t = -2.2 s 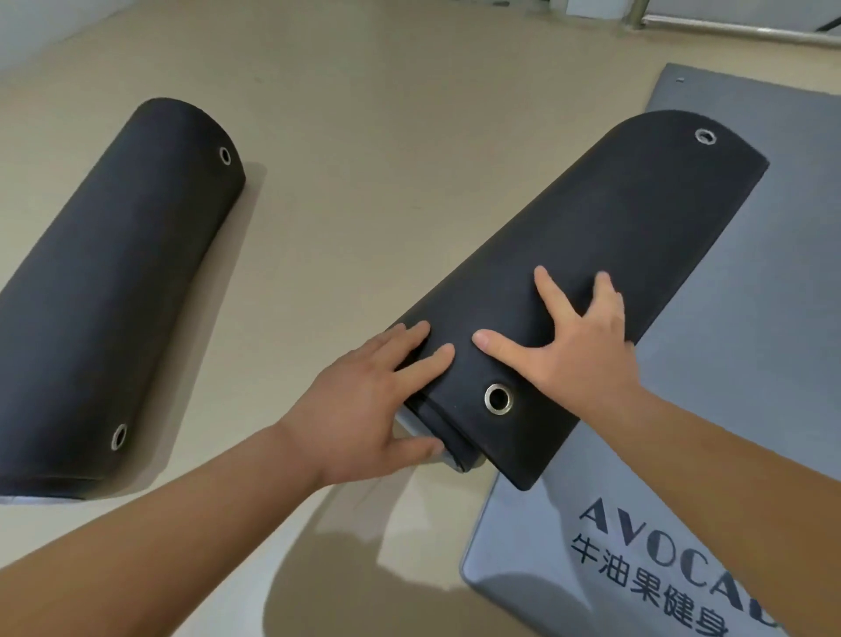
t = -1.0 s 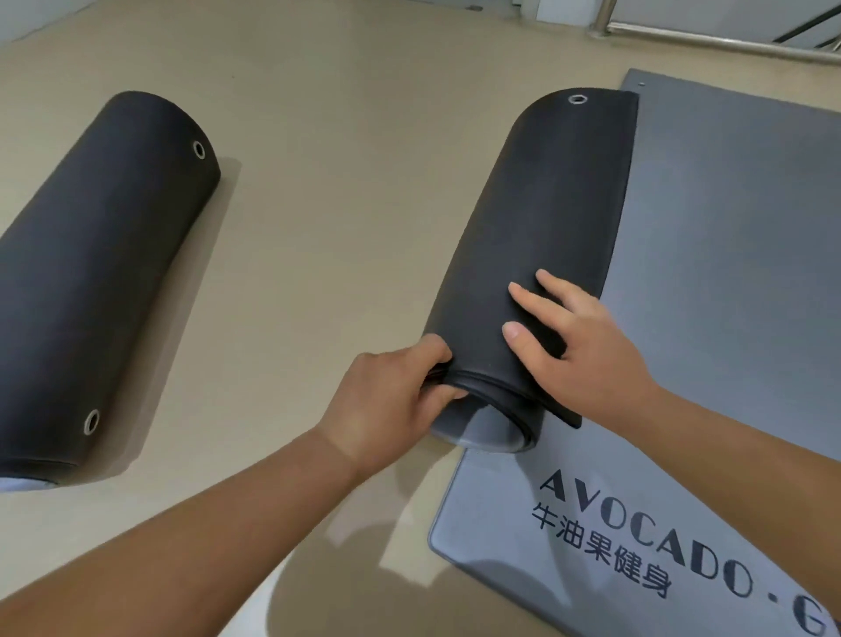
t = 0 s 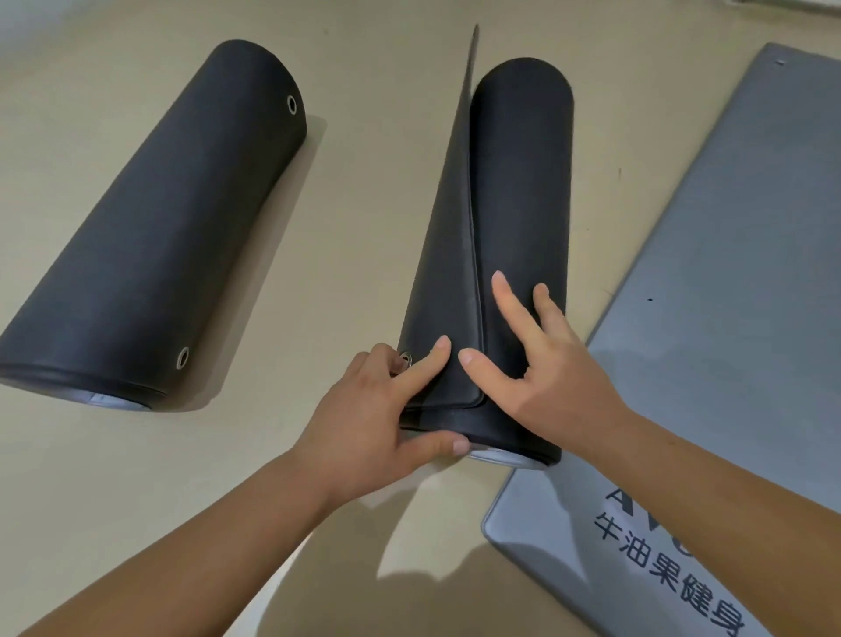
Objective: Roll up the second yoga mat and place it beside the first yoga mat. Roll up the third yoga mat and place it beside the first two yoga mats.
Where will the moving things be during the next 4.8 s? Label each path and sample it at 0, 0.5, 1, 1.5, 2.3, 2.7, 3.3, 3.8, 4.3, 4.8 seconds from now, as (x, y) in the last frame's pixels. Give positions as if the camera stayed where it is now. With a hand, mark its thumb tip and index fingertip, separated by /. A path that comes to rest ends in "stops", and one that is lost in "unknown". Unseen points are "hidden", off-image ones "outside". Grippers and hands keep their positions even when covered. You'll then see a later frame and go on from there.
black and blue-gray yoga mat: (499, 250) (436, 262) (343, 263) (285, 261) (156, 269) (153, 242) (146, 245) (185, 220) (179, 227) (511, 279)
left hand: (464, 443)/(444, 337) (457, 445)/(428, 363) (346, 393)/(281, 345) (338, 428)/(279, 359) (258, 433)/(187, 387) (213, 392)/(172, 392) (147, 383)/(170, 399) (162, 370)/(222, 381) (191, 413)/(238, 431) (487, 445)/(486, 452)
right hand: (463, 356)/(496, 272) (451, 373)/(450, 297) (396, 333)/(390, 276) (369, 334)/(391, 264) (241, 378)/(306, 285) (266, 392)/(274, 305) (253, 401)/(241, 338) (239, 378)/(222, 336) (268, 365)/(264, 318) (535, 432)/(531, 415)

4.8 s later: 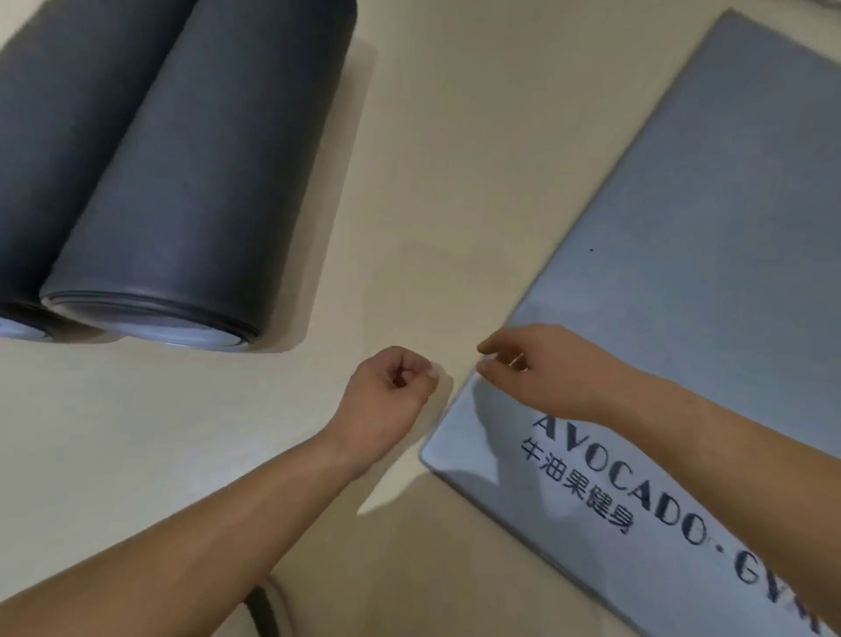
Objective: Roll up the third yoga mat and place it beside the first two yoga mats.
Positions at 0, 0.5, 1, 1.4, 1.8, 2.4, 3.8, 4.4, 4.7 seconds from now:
black and blue-gray yoga mat: (710, 263) (710, 263) (725, 330) (767, 299) (735, 344) (725, 350) (657, 437) (653, 422) (652, 411)
left hand: (431, 374)/(430, 379) (551, 513)/(562, 462) (564, 533)/(567, 522) (679, 494)/(705, 509) outside (718, 544)/outside (697, 614)/(724, 536) (736, 627)/(787, 485) (764, 579)/(791, 457)
right hand: (477, 359)/(475, 347) (699, 511)/(683, 495) outside/(658, 569) outside/(794, 613) outside (806, 600)/outside outside/(792, 635) outside outside

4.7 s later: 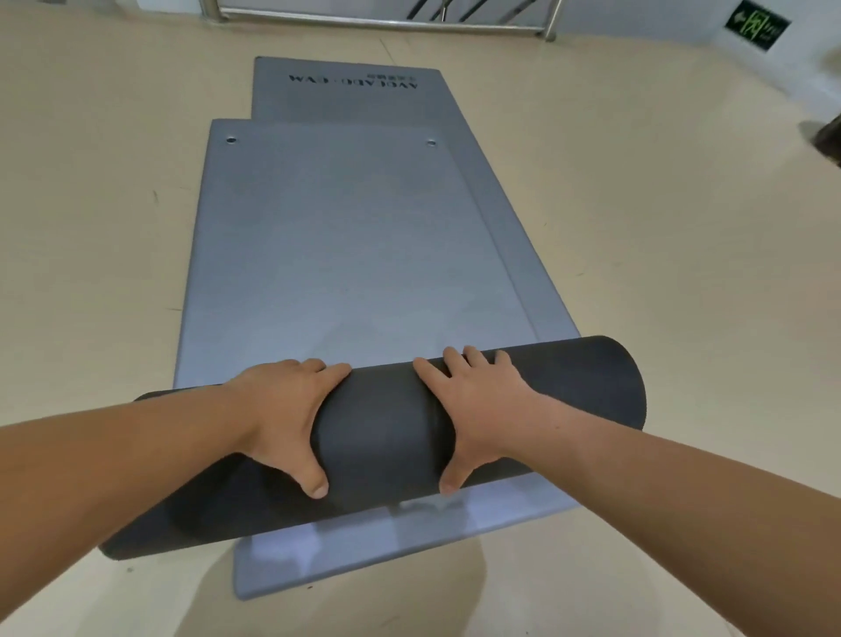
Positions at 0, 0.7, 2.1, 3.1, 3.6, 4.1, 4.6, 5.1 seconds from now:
black and blue-gray yoga mat: (374, 374) (376, 354) (353, 368) (354, 396) (359, 373) (369, 374) (365, 340) (359, 317)
left hand: (337, 494)/(357, 374) (314, 464)/(348, 345) (309, 448)/(299, 358) (264, 489)/(301, 399) (266, 450)/(267, 346) (257, 505)/(284, 361) (232, 404)/(261, 307) (243, 429)/(241, 321)
right hand: (442, 495)/(418, 362) (420, 466)/(400, 330) (352, 373)/(341, 315) (383, 467)/(347, 359) (360, 456)/(297, 320) (352, 474)/(313, 333) (362, 432)/(322, 301) (346, 399)/(312, 285)

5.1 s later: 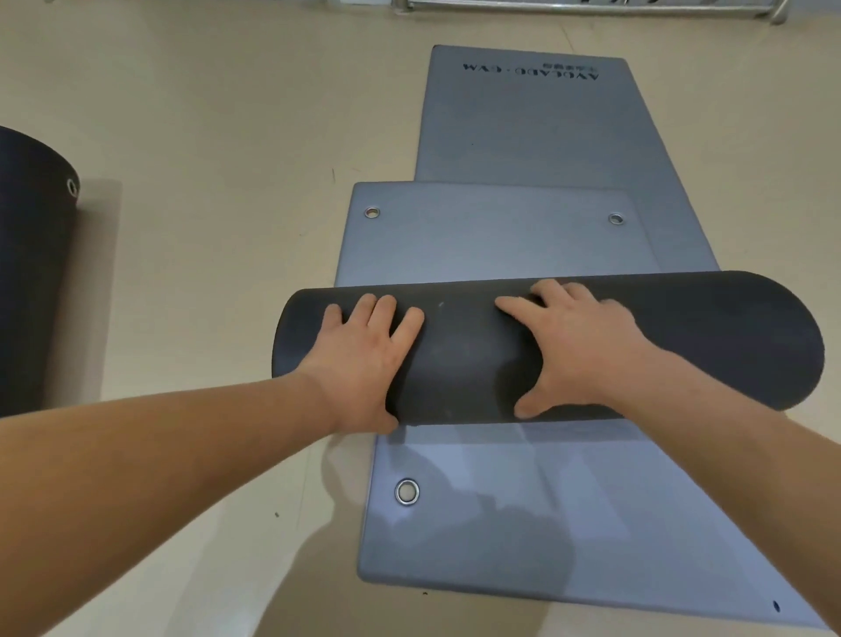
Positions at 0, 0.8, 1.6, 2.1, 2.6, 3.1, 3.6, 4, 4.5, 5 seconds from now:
black and blue-gray yoga mat: (539, 335) (579, 417) (563, 360) (568, 395) (550, 362) (517, 321) (497, 311) (515, 326) (423, 318) (334, 295)
left hand: (399, 422)/(415, 314) (435, 443)/(456, 364) (404, 449)/(423, 310) (467, 481)/(454, 397) (469, 450)/(439, 362) (417, 397)/(416, 315) (386, 369)/(380, 293) (430, 408)/(396, 324) (377, 414)/(334, 373) (276, 419)/(300, 340)
right hand: (512, 422)/(493, 290) (567, 524)/(538, 332) (497, 448)/(479, 308) (576, 443)/(535, 306) (538, 350)/(532, 308) (505, 352)/(519, 306) (465, 321)/(475, 276) (494, 367)/(573, 295) (438, 333)/(450, 274) (329, 350)/(321, 293)

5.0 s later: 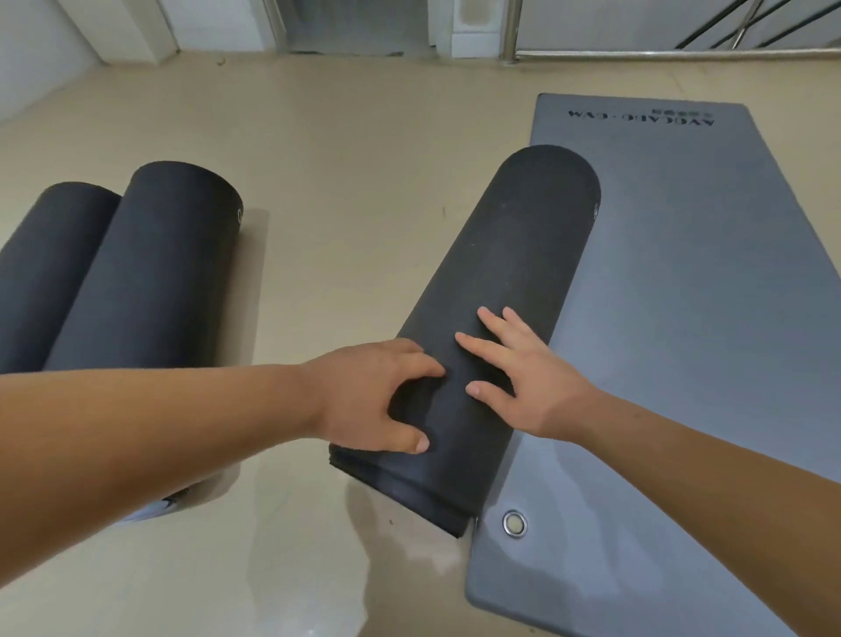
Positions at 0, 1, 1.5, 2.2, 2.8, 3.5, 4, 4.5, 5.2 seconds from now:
black and blue-gray yoga mat: (480, 328) (470, 299) (475, 285) (459, 284) (416, 253) (323, 307) (312, 308) (329, 304) (285, 308)
left hand: (430, 435)/(446, 366) (366, 441)/(383, 399) (398, 408)/(403, 371) (440, 415)/(393, 361) (351, 351)/(309, 313) (280, 403)/(239, 415) (310, 448)/(227, 383) (261, 454)/(253, 419) (208, 450)/(197, 414)
right hand: (467, 378)/(460, 325) (473, 365)/(501, 339) (486, 398)/(525, 365) (459, 386)/(479, 358) (367, 325)/(436, 270) (291, 363)/(288, 307) (285, 369)/(334, 319) (309, 390)/(304, 344) (265, 385)/(293, 324)

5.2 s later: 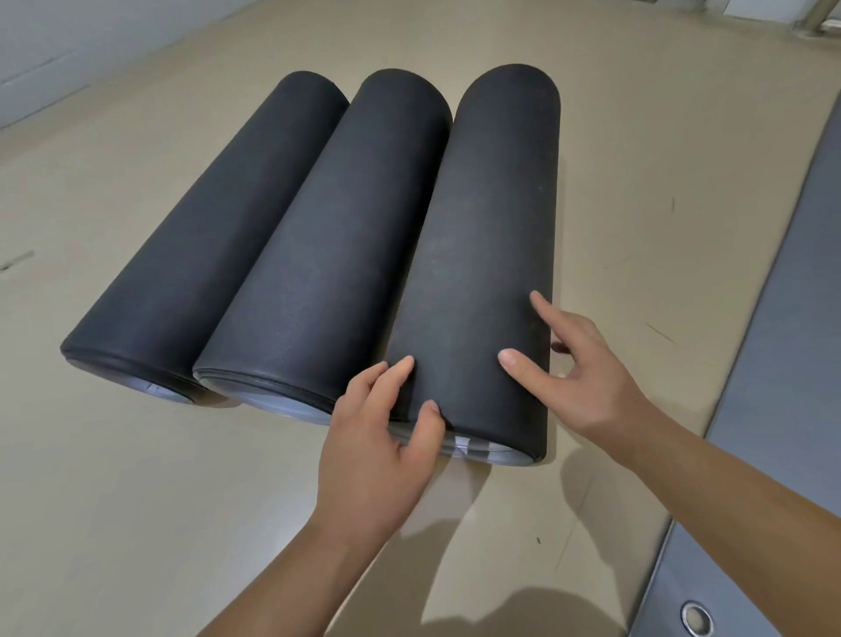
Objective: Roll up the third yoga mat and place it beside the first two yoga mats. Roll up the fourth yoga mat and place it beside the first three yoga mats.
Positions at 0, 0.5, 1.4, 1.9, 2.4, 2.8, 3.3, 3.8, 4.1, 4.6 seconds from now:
black and blue-gray yoga mat: (484, 263) (492, 240) (479, 248) (480, 239) stops
black and blue-gray yoga mat: (795, 361) (795, 361) (795, 361) (795, 361) (795, 361) (795, 361) (795, 361) outside outside outside
left hand: (430, 403)/(411, 353) (485, 374)/(448, 331) (432, 372)/(410, 372) (582, 444)/(584, 427) outside outside outside outside outside outside
right hand: (500, 353)/(531, 291) (499, 338)/(530, 274) (469, 360)/(494, 300) (601, 409)/(602, 402) outside outside outside outside outside outside

